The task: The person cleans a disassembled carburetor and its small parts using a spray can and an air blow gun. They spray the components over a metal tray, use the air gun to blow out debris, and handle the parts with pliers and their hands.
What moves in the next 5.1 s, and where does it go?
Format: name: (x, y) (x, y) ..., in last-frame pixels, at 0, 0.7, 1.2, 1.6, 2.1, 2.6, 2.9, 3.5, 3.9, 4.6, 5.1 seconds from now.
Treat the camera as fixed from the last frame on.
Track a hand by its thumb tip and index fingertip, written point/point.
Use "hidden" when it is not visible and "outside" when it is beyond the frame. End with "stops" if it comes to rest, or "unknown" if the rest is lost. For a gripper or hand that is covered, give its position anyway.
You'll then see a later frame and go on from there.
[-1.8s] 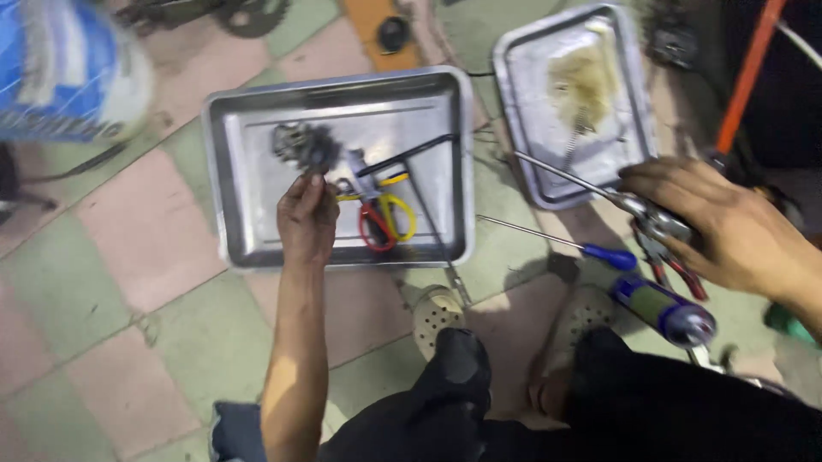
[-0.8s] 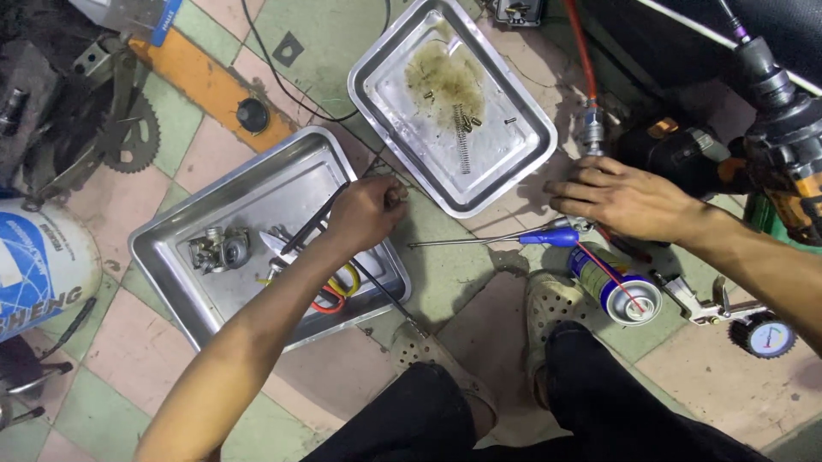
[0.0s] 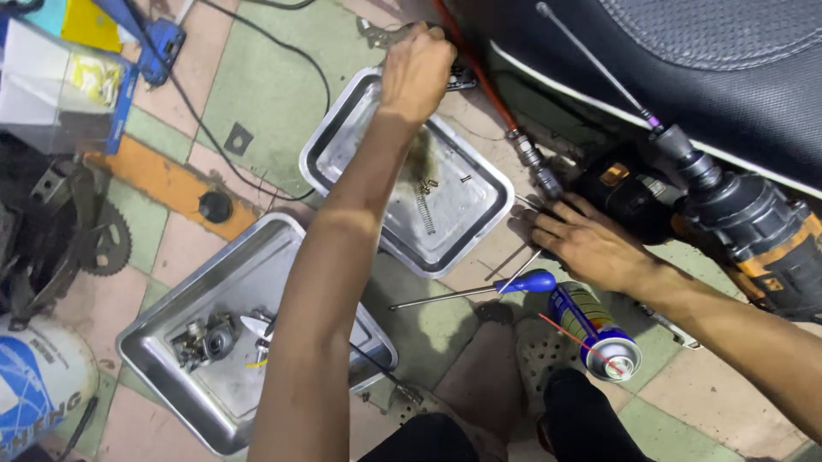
blue spray can with red straw: (593, 332) (593, 332) (712, 371) (562, 376) (546, 385) (548, 384) (547, 387) (486, 383) (465, 382) stops
small brass carburetor jet: hidden hidden (351, 195) (368, 234) (399, 306) (397, 312) (396, 312) (368, 327) (354, 319) stops
left hand: (439, 60)/(437, 64) (460, 64)/(443, 41) (358, 202)/(355, 189) (379, 256)/(377, 238) (401, 311)/(403, 304) (403, 325)/(394, 307) (399, 321)/(391, 306) (373, 327)/(363, 335) (368, 315)/(358, 327) (366, 312)/(354, 327) (361, 314)/(352, 328)
right hand: (563, 247)/(530, 235) (663, 300)/(634, 281) (676, 409)/(761, 318) (503, 443)/(513, 379) (509, 407)/(531, 358) (517, 410)/(549, 351) (510, 415)/(536, 360) (466, 410)/(458, 386) (453, 400)/(433, 391) (448, 391)/(431, 383) (455, 395)/(435, 386)

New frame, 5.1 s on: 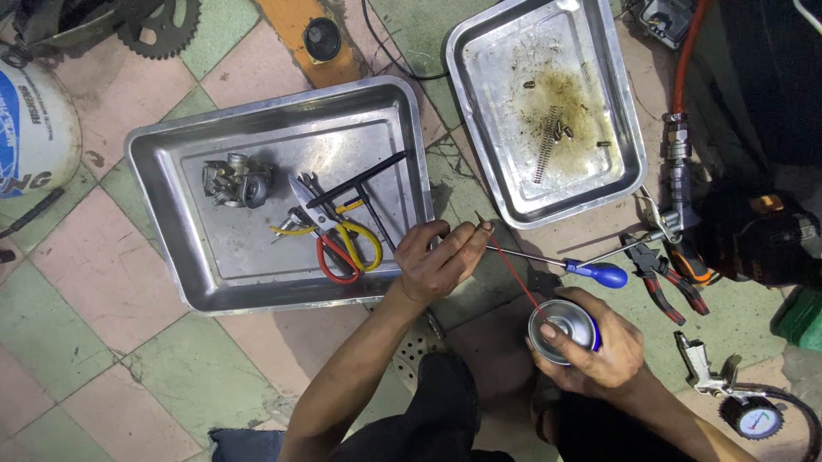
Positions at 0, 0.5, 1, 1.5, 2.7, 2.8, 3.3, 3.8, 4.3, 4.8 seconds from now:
blue spray can with red straw: (563, 332) (565, 332) (561, 334) (562, 332) (555, 330) (555, 331) (557, 330) (553, 335) (535, 353) (534, 354)
small brass carburetor jet: (482, 219) (479, 220) (483, 224) (481, 226) (479, 224) (478, 224) (478, 224) (481, 229) (505, 223) (518, 250)
left hand: (489, 224)/(482, 233) (487, 223)/(480, 233) (488, 226)/(484, 233) (484, 224)/(477, 237) (479, 226)/(477, 234) (481, 225)/(476, 236) (481, 226)/(479, 232) (487, 230)/(475, 238) (508, 227)/(504, 222) (519, 249)/(513, 251)
right hand: (533, 345)/(544, 327) (534, 337)/(545, 323) (535, 348)/(540, 330) (532, 335)/(544, 327) (527, 333)/(535, 321) (526, 333)/(535, 321) (528, 329)/(537, 322) (514, 352)/(568, 322) (514, 392)/(520, 330) (676, 221)/(666, 199)

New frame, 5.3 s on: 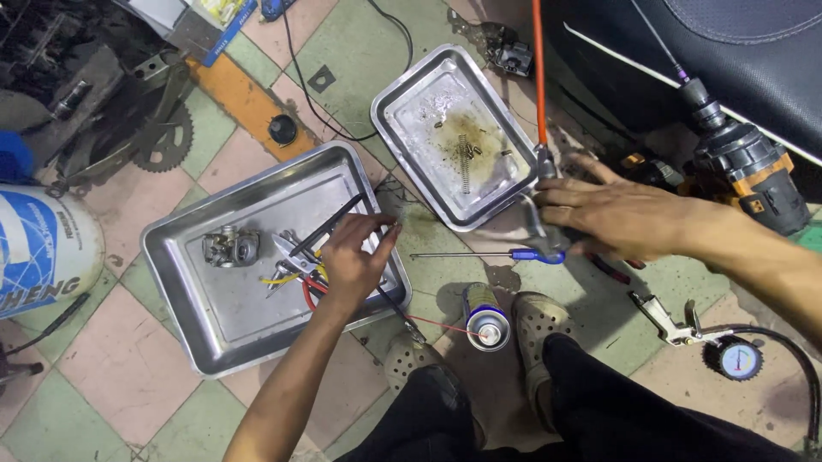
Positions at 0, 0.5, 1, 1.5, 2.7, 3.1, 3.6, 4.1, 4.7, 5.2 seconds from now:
metal air blow gun with orange hose: (546, 225) (522, 150) (517, 104) (536, 85) (527, 101) (531, 98) (804, 33) (725, 161) (600, 233) (579, 227)
small brass carburetor jet: (397, 222) (326, 81) outside outside outside outside (410, 43) (490, 54) hidden hidden
left hand: (399, 228)/(395, 222) (330, 94)/(325, 91) outside outside outside outside (415, 21)/(407, 19) (474, 63)/(491, 54) (505, 52)/(502, 59) (517, 62)/(519, 70)
right hand: (571, 259)/(533, 218) (492, 180)/(487, 107) (471, 117)/(510, 103) (482, 82)/(536, 93) (478, 105)/(533, 113) (482, 105)/(534, 111) (789, 25)/(744, 22) (703, 158)/(681, 136) (581, 245)/(578, 202) (572, 232)/(553, 201)

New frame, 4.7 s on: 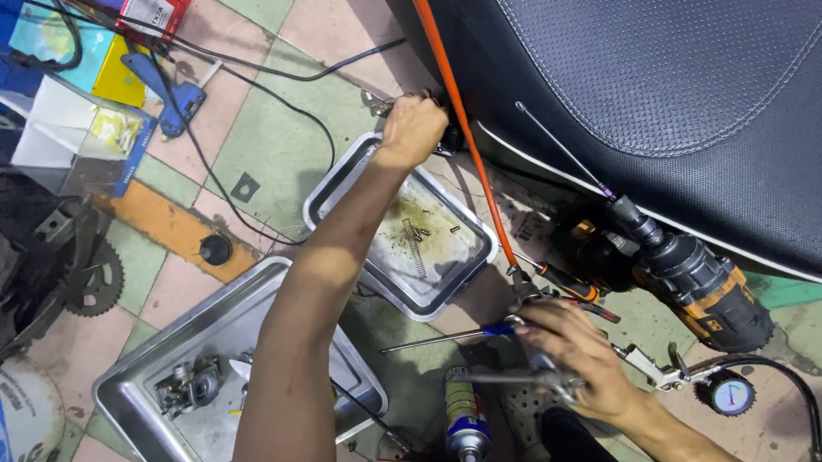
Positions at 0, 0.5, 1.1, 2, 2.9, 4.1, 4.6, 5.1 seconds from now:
metal air blow gun with orange hose: (550, 375) (530, 356) (545, 322) (529, 311) stops
blue spray can with red straw: (465, 413) (465, 413) (465, 413) (470, 418) (496, 379) (489, 370) (509, 353) (469, 312)
small brass carburetor jet: hidden hidden hidden (374, 209) (372, 324) (384, 315) (404, 272) (370, 211)
left hand: (429, 124)/(427, 131) (445, 124)/(450, 129) (442, 125)/(448, 133) (375, 215)/(374, 208) (375, 334)/(364, 328) (386, 319)/(386, 317) (400, 288)/(401, 280) (358, 207)/(348, 196)
right hand: (534, 388)/(523, 332) (524, 359)/(500, 320) (547, 321)/(519, 299) outside/(462, 399) (471, 403)/(482, 339) (459, 416)/(460, 370) (478, 369)/(492, 323) (443, 323)/(467, 260)

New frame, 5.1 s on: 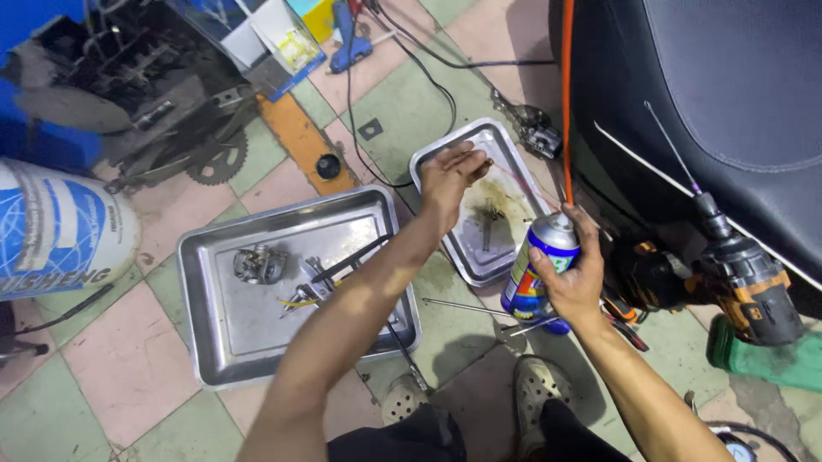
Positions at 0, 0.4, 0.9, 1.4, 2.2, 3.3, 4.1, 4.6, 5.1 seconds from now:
blue spray can with red straw: (539, 267) (513, 243) (514, 246) (510, 246) (505, 246) (503, 225) (494, 226) (507, 275) (483, 373)
small brass carburetor jet: (488, 162) (478, 132) (477, 139) (477, 141) (468, 147) (449, 131) (439, 133) (451, 145) (474, 167)
left hand: (483, 153)/(474, 146) (476, 128)/(464, 128) (476, 138)/(471, 136) (470, 152)/(466, 137) (468, 148)/(455, 141) (454, 135)/(439, 125) (442, 136)/(427, 127) (455, 141)/(443, 135) (446, 215)/(462, 206)
right hand: (532, 249)/(569, 206) (509, 217)/(546, 178) (514, 215)/(548, 180) (505, 214)/(537, 181) (505, 221)/(538, 186) (487, 220)/(518, 187) (480, 216)/(507, 187) (482, 278)/(529, 247) (474, 400)/(478, 360)

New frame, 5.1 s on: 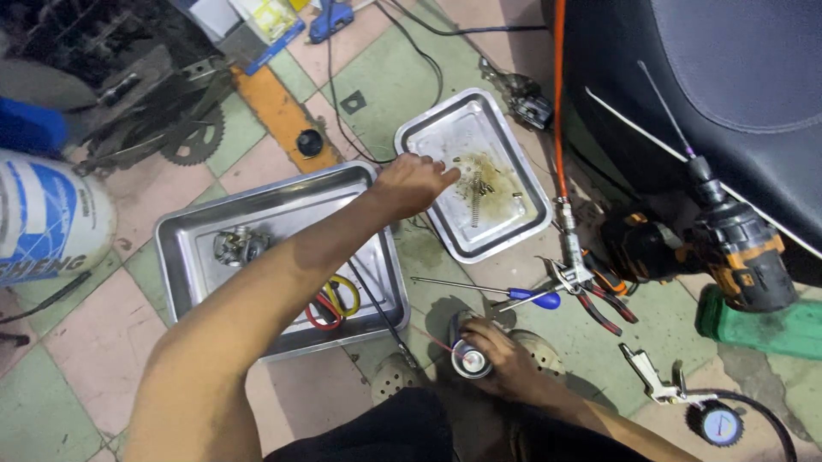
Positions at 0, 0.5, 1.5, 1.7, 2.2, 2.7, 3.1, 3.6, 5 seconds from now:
metal air blow gun with orange hose: (574, 269) (574, 269) (576, 256) (565, 258) (501, 153) (514, 144) (526, 149) (531, 159) (537, 177)
small brass carburetor jet: (457, 137) (480, 158) (454, 179) (453, 132) (411, 11) (444, 37) (456, 38) (454, 60) (463, 94)
left hand: (429, 189)/(445, 179) (479, 169)/(481, 159) (452, 191)/(455, 180) (460, 146)/(457, 124) (407, 6)/outside (454, 23)/(437, 18) (453, 40)/(459, 27) (456, 66)/(457, 49) (458, 91)/(460, 82)
right hand: (462, 376)/(465, 336) (616, 324)/(633, 317) (575, 263)/(563, 255) (558, 257)/(557, 216) (473, 144)/(492, 148) (485, 141)/(514, 167) (499, 146)/(527, 169) (500, 159)/(531, 183) (510, 177)/(537, 198)

